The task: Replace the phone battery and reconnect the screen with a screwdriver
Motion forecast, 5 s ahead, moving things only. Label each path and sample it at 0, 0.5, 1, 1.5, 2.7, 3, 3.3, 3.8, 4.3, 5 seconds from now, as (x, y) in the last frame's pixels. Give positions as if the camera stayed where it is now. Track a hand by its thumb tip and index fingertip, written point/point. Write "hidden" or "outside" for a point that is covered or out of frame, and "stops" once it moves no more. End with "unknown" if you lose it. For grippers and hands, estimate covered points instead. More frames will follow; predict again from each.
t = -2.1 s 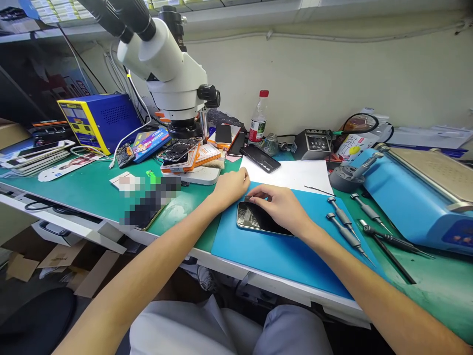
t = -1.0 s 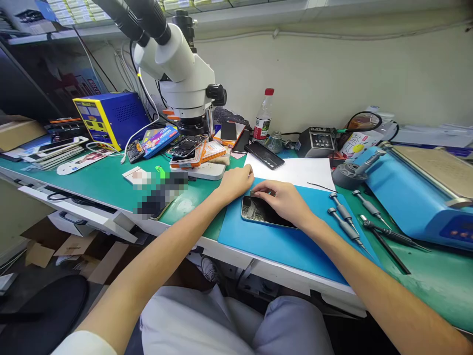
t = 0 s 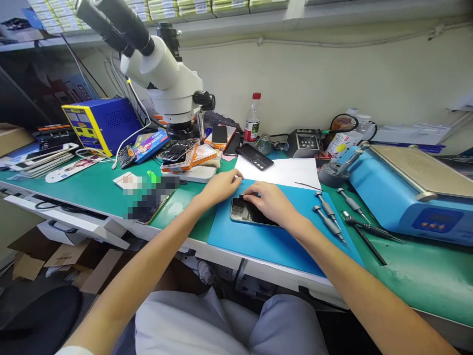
black-screen smartphone: (255, 212) (259, 212) (261, 212) (256, 211) (257, 212) (257, 212) (258, 211) (259, 212) (248, 202) (278, 222)
left hand: (238, 179)/(242, 180) (247, 208)/(248, 191) (246, 223)/(246, 189) (247, 223)/(245, 197) (247, 222)/(242, 196) (246, 222)/(243, 195) (247, 222)/(244, 193) (247, 223)/(248, 191) (245, 214)/(235, 197) (265, 227)/(286, 200)
right hand: (246, 195)/(242, 199) (275, 165)/(266, 166) (254, 189)/(250, 188) (249, 195)/(244, 198) (245, 191)/(241, 196) (245, 191)/(241, 196) (243, 191)/(241, 196) (273, 184)/(274, 189) (274, 184)/(272, 189) (273, 187)/(277, 180)

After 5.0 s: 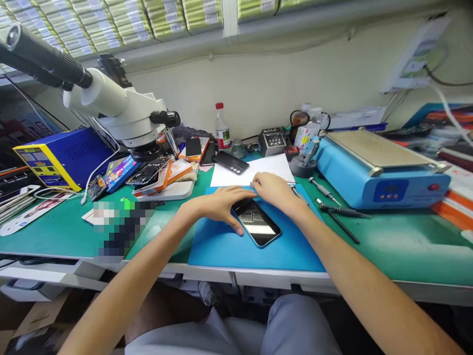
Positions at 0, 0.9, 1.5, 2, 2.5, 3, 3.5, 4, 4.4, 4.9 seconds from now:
black-screen smartphone: (256, 221) (238, 213) (238, 213) (238, 213) (239, 213) (238, 213) (239, 213) (238, 217) (236, 213) (241, 213)
left hand: (243, 230)/(260, 197) (241, 227)/(223, 204) (240, 226)/(223, 203) (240, 227)/(223, 204) (240, 226)/(223, 202) (240, 226)/(223, 201) (240, 227)/(224, 201) (235, 227)/(231, 193) (232, 222)/(221, 192) (265, 228)/(243, 193)
right hand: (249, 187)/(252, 179) (239, 194)/(236, 200) (237, 195)/(237, 199) (237, 195)/(237, 200) (237, 196)/(238, 199) (237, 196)/(237, 200) (236, 197)/(238, 202) (245, 186)/(244, 188) (245, 186)/(236, 188) (249, 190)/(245, 194)

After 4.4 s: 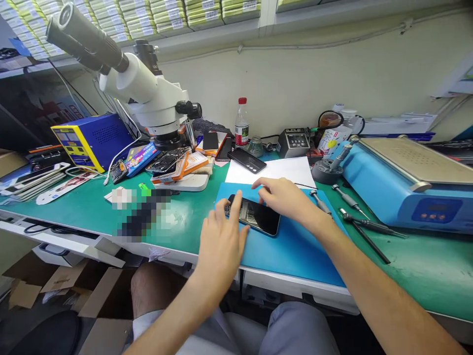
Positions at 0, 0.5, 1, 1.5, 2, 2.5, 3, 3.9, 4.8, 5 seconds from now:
black-screen smartphone: (253, 215) (257, 215) (249, 212) (254, 220) (255, 221) (251, 222) (251, 220) (249, 218) (241, 217) (239, 218)
gray precision screwdriver: hidden hidden hidden hidden hidden (324, 220) (323, 218) (316, 200) (251, 191) (247, 193)
left hand: (247, 223)/(239, 191) (282, 235)/(261, 195) (238, 229)/(241, 200) (237, 233)/(249, 214) (235, 220)/(247, 209) (231, 198)/(236, 198) (227, 207)/(236, 210) (231, 211)/(236, 212) stops
right hand: (263, 188)/(253, 189) (267, 192)/(262, 197) (262, 192)/(255, 196) (258, 196)/(274, 205) (260, 189)/(267, 204) (302, 155)/(293, 158) (313, 208)/(319, 216) (307, 194)/(311, 181) (245, 191)/(252, 174) (242, 195)/(246, 175)

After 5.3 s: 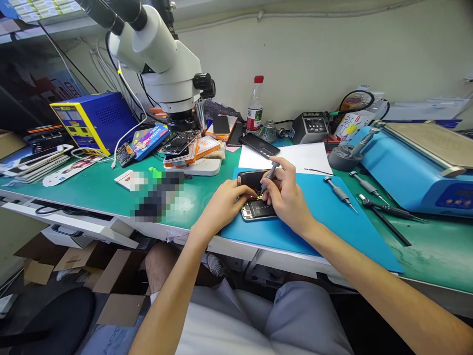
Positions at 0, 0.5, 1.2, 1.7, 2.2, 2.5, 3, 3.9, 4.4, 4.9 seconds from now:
right hand: (264, 180)/(268, 159) (264, 180)/(266, 159) (262, 183)/(261, 160) (263, 183)/(261, 161) (262, 182)/(260, 162) (266, 181)/(261, 160) (259, 184)/(259, 163) (263, 183)/(265, 160) (273, 178)/(279, 155) (273, 179)/(276, 157)

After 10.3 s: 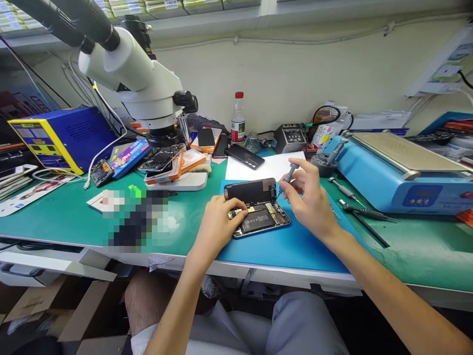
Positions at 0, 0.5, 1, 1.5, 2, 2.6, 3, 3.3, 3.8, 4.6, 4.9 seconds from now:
gray precision screwdriver: (287, 178) (275, 184) (274, 184) (274, 184) (273, 184) (269, 184) (304, 180) (289, 187) (290, 193) stops
left hand: (244, 211)/(247, 213) (240, 208)/(243, 210) (240, 208)/(242, 210) (239, 207)/(242, 210) (239, 208)/(242, 210) (239, 206)/(242, 209) (239, 205)/(243, 208) (240, 205)/(243, 208) (214, 175)/(214, 178) (225, 182)/(231, 183) (223, 182)/(227, 182)
right hand: (280, 184)/(287, 160) (271, 190)/(274, 168) (270, 190)/(273, 169) (272, 190)/(273, 168) (270, 190)/(272, 169) (268, 192)/(267, 169) (294, 181)/(298, 158) (276, 183)/(276, 172) (278, 187)/(271, 179) (278, 191)/(273, 178) (274, 190)/(271, 177)

